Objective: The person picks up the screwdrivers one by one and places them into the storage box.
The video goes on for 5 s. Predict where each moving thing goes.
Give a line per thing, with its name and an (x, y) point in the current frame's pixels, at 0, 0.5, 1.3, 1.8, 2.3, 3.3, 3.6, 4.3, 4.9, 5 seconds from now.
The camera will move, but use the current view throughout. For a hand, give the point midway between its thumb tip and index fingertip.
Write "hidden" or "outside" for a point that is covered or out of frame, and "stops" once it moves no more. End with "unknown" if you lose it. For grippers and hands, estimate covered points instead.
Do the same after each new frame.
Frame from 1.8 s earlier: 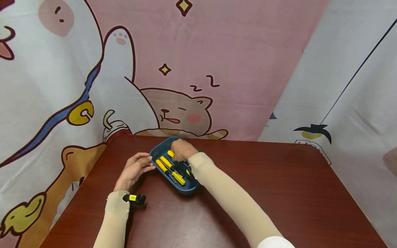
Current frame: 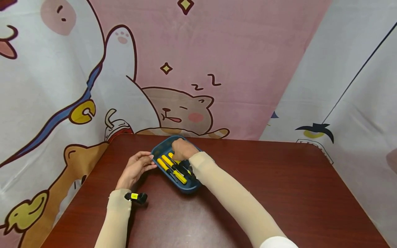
right hand: (181, 158) (176, 152) (176, 147) (182, 143) (195, 138) (218, 147) (222, 155) (228, 170) (229, 175) (229, 176)

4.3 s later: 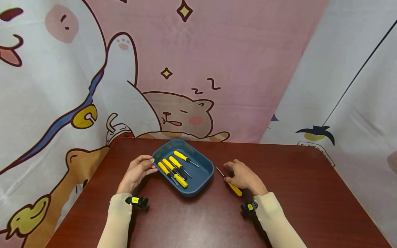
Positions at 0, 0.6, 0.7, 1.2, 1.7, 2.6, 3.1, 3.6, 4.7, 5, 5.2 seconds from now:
yellow and black screwdriver: (230, 183) (231, 182) (232, 182) (232, 181) (233, 178) (234, 170) (227, 166) (220, 164) (203, 156) (198, 155) (196, 155)
right hand: (229, 173) (230, 178) (230, 179) (230, 178) (233, 174) (235, 166) (228, 163) (221, 161) (202, 153) (198, 153) (195, 153)

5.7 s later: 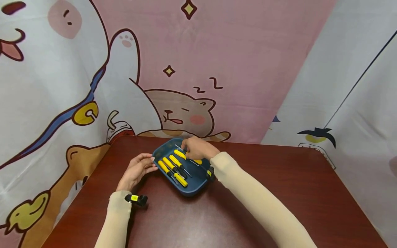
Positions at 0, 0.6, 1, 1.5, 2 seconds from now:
yellow and black screwdriver: (190, 155) (185, 157) (186, 160) (184, 162) (185, 164)
right hand: (188, 153) (183, 155) (183, 158) (186, 162) (185, 163)

